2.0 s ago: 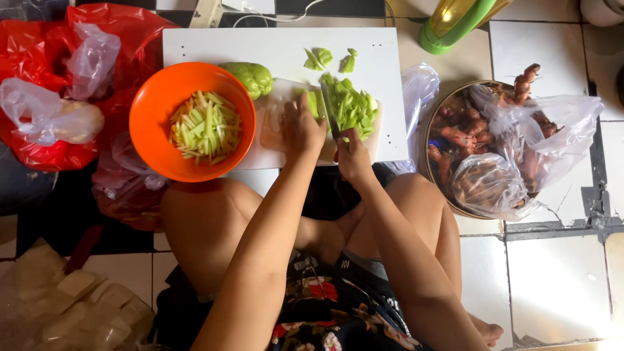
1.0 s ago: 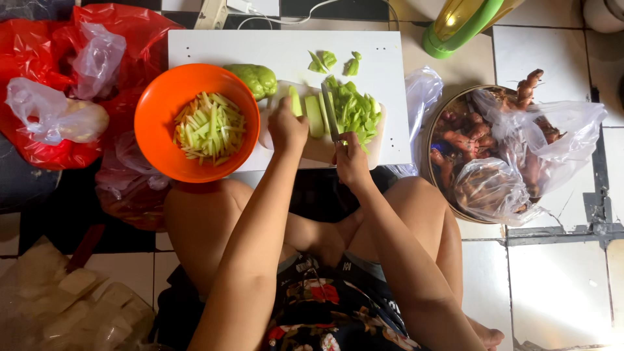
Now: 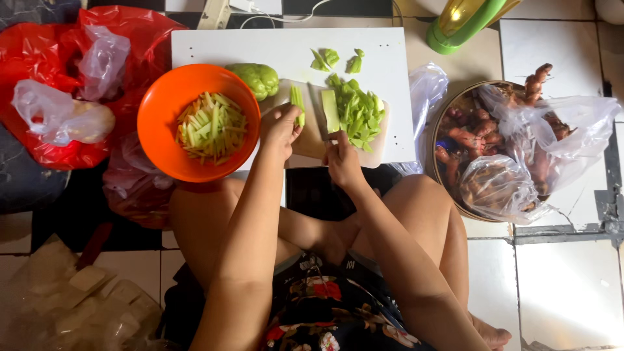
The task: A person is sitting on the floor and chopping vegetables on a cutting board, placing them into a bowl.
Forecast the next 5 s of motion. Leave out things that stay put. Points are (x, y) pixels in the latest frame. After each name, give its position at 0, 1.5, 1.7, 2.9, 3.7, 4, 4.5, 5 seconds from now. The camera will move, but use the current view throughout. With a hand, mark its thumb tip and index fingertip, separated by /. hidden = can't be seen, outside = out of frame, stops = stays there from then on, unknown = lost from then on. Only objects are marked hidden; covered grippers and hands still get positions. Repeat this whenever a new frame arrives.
kitchen knife: (321, 119) (328, 130) (319, 123) (315, 117) (318, 116) (314, 117) (326, 119) (311, 119)
peeled chayote wedge: (297, 105) (299, 118) (303, 115) stops
left hand: (300, 111)/(294, 107) (303, 140)/(294, 102) (311, 126)/(300, 101) (314, 132)/(306, 106) (307, 134)/(305, 113) stops
right hand: (333, 143)/(329, 139) (334, 139)/(332, 132) (329, 146)/(328, 139) (329, 142)/(320, 126) (330, 144)/(321, 127) (326, 145)/(318, 128) (335, 147)/(327, 132) (321, 148)/(315, 132)

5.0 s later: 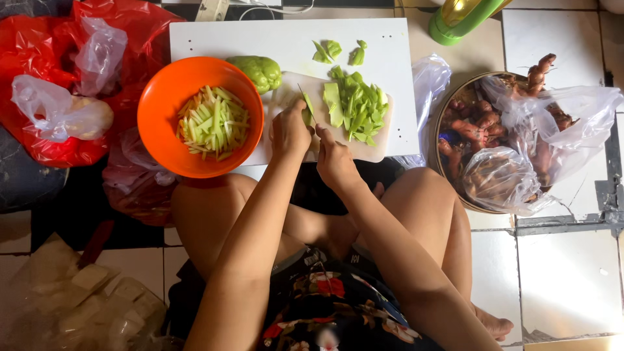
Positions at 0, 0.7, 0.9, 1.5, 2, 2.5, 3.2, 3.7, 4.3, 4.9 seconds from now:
left hand: (307, 131)/(306, 108) (303, 130)/(302, 108) (304, 130)/(303, 110) (302, 133)/(301, 113) (299, 133)/(301, 115) (299, 133)/(301, 116) (301, 134)/(299, 119) (298, 130)/(301, 121) (306, 127)/(302, 112) (304, 118)/(303, 111)

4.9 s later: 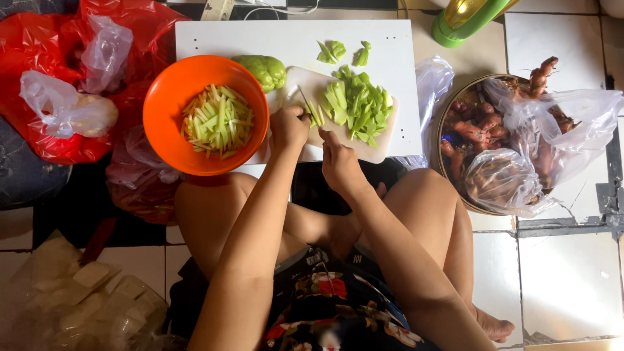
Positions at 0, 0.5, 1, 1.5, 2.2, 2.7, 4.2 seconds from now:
kitchen knife: (314, 117) (324, 119) (312, 117) (318, 113) (312, 121) (311, 121) (232, 112)
left hand: (308, 118)/(307, 111) (304, 117)/(304, 112) (305, 119)/(305, 112) (304, 117)/(304, 111) (304, 120)/(305, 112) (303, 120)/(305, 114) (205, 104)/(198, 101)
right hand: (325, 146)/(317, 129) (333, 139)/(328, 128) (323, 145)/(316, 129) (332, 142)/(325, 129) (328, 144)/(320, 135) (322, 150)/(314, 134) (253, 132)/(248, 125)

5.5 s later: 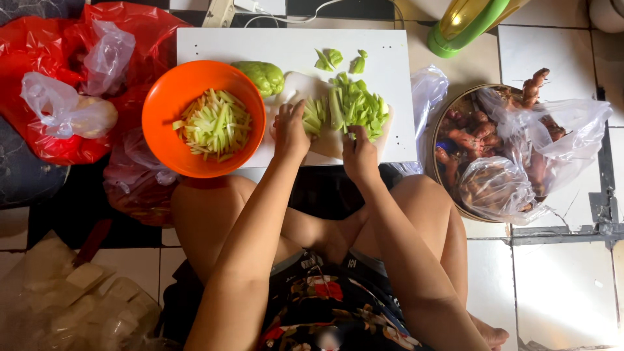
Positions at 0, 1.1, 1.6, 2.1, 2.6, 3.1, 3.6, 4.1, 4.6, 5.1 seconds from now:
kitchen knife: (343, 119) (264, 106) (225, 116) (319, 104) (316, 126) (311, 129) (314, 130) (314, 131) (260, 108) (231, 118)
large handful of chayote strips: (316, 116) (262, 84) (212, 110) (215, 119) stops
small bunch of chayote strips: hidden (280, 120) (280, 120) (280, 120) (299, 122) (295, 113) (295, 115) (300, 114) (231, 97) (181, 113)
left hand: (312, 141)/(301, 103) (273, 102)/(247, 71) (218, 136)/(220, 89) (287, 112)/(286, 92) (306, 137)/(295, 110) (302, 126)/(296, 111) (303, 128)/(293, 106) (304, 121)/(302, 110) (255, 97)/(243, 83) (216, 136)/(227, 102)
right hand: (347, 139)/(345, 131) (281, 126)/(272, 121) (243, 134)/(239, 129) (322, 124)/(324, 122) (326, 149)/(324, 141) (320, 149)/(316, 149) (325, 150)/(321, 147) (324, 150)/(319, 148) (277, 133)/(271, 129) (250, 139)/(245, 136)

